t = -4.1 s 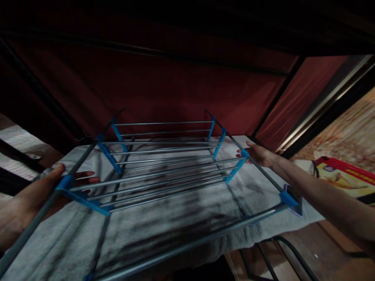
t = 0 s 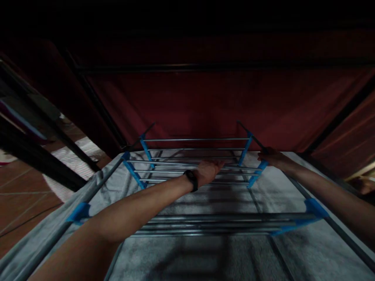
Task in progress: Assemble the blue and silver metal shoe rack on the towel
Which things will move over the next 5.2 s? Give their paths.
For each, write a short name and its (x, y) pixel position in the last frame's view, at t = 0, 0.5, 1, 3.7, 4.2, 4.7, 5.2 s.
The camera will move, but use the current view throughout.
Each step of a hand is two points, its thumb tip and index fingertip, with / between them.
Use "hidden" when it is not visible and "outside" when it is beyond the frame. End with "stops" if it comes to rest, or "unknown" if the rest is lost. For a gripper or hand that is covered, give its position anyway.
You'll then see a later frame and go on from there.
blue and silver metal shoe rack: (198, 191) (201, 194) (194, 197) (168, 186) (181, 189) (191, 190) (181, 197)
left hand: (217, 172)/(224, 165) (153, 189)/(163, 181) (45, 199)/(61, 192) unknown
right hand: (258, 154)/(259, 154) (255, 153)/(250, 143) (173, 191)/(170, 189) (159, 164)/(159, 164) unknown

